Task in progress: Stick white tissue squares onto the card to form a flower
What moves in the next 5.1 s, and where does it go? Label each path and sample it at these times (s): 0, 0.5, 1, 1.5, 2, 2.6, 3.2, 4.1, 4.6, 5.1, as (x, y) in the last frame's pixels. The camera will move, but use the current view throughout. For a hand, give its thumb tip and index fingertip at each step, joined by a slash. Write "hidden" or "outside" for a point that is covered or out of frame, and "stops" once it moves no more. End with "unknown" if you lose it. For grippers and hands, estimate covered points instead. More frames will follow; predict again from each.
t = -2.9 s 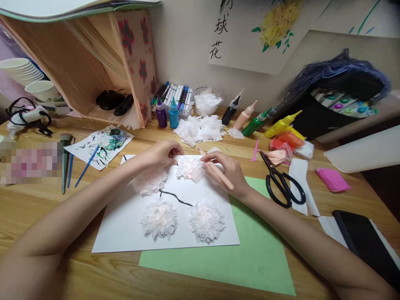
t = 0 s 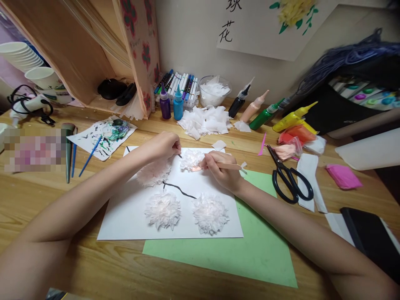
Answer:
wooden craft stick: (224, 165) (255, 147) (235, 153) (239, 156) (250, 161) (233, 167) (238, 158) (248, 170) (232, 172) (228, 164)
white tissue square: (219, 145) (220, 147) (220, 148) (215, 158) (207, 159) (207, 159) (207, 159) (207, 159) (204, 162) hidden
right hand: (206, 156)/(204, 170) (234, 139)/(226, 144) (226, 148)/(225, 148) (219, 155)/(226, 154) (239, 147)/(225, 157) (219, 158)/(213, 173) (224, 151)/(222, 156) (244, 155)/(224, 173) (217, 164)/(211, 175) (212, 155)/(211, 174)

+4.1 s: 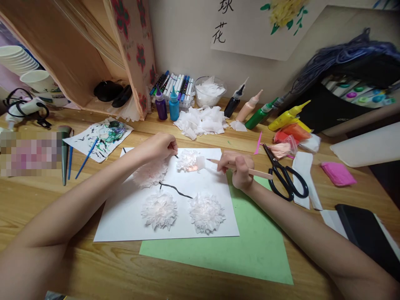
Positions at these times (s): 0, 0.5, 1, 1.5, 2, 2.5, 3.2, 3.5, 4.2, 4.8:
wooden craft stick: (242, 169) (227, 171) (223, 163) (226, 162) (215, 158) (222, 167) (231, 150) (247, 157) (234, 161) (233, 159)
white tissue square: hidden hidden hidden hidden hidden hidden hidden (227, 160) (217, 166) (207, 156)
right hand: (238, 155)/(220, 172) (212, 164)/(207, 175) (207, 155)/(207, 174) (213, 150)/(208, 171) (200, 150)/(207, 169) (207, 160)/(207, 176) (215, 139)/(214, 161) (230, 162)/(235, 156) (219, 165)/(227, 159) (216, 154)/(218, 160)

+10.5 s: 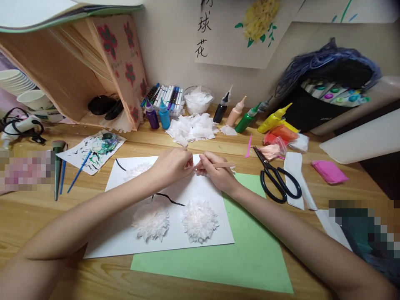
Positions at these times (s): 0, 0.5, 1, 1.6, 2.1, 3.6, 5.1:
wooden craft stick: (216, 165) (219, 167) (219, 168) (218, 168) (218, 168) (226, 153) (220, 172)
white tissue square: hidden hidden hidden hidden hidden (176, 139) (198, 167)
left hand: (196, 167)/(189, 168) (190, 166)/(187, 169) (190, 166)/(187, 168) (193, 165)/(189, 167) (192, 167)/(188, 168) (172, 137)/(172, 139) (196, 160)/(192, 163)
right hand: (200, 156)/(199, 168) (207, 155)/(203, 170) (205, 157)/(202, 170) (203, 157)/(201, 170) (205, 157)/(202, 171) (214, 152)/(212, 157) (208, 165)/(207, 165)

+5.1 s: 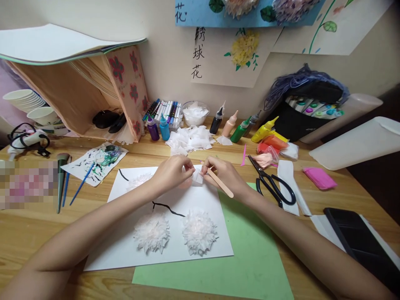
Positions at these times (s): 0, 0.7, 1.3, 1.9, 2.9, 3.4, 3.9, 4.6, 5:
wooden craft stick: (218, 181) (229, 179) (237, 184) (217, 182) (221, 178) (216, 195) (215, 201) (233, 213) (219, 213)
white card with tissue flowers: (163, 213) (163, 213) (163, 213) (163, 213) (163, 203) (159, 202) stops
white tissue square: (198, 176) (199, 174) (201, 179) (196, 182) (197, 184) (193, 196) (194, 199) (194, 194) (195, 194)
left hand: (195, 169)/(191, 172) (191, 173)/(189, 175) (195, 178)/(194, 180) (176, 168)/(175, 168) (121, 167)/(121, 157) (172, 177)/(171, 176) (191, 196)/(188, 197) stops
right hand: (206, 174)/(205, 174) (213, 165)/(210, 179) (227, 168)/(217, 187) (198, 177)/(205, 175) (200, 175)/(207, 172) (196, 193)/(204, 187) (196, 200)/(204, 191) (220, 197)/(216, 209) (200, 199)/(208, 211)

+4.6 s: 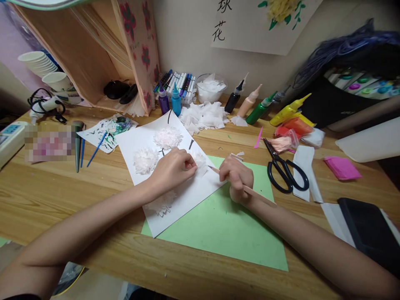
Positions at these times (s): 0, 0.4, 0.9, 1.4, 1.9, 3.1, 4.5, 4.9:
wooden craft stick: (241, 185) (226, 185) (226, 179) (229, 170) (228, 176) (233, 170) (230, 178) (228, 172)
left hand: (196, 167)/(193, 170) (195, 167)/(192, 171) (184, 161)/(185, 160) (172, 165)/(173, 162) (171, 165)/(173, 162) (172, 165)/(173, 162) (192, 166)/(188, 169) (193, 167)/(188, 170)
right hand: (230, 169)/(222, 181) (207, 172)/(214, 183) (206, 168)/(211, 180) (208, 158)/(209, 173) (208, 162)/(210, 177) (211, 156)/(213, 173) (207, 171)/(216, 172) (214, 165)/(208, 172)

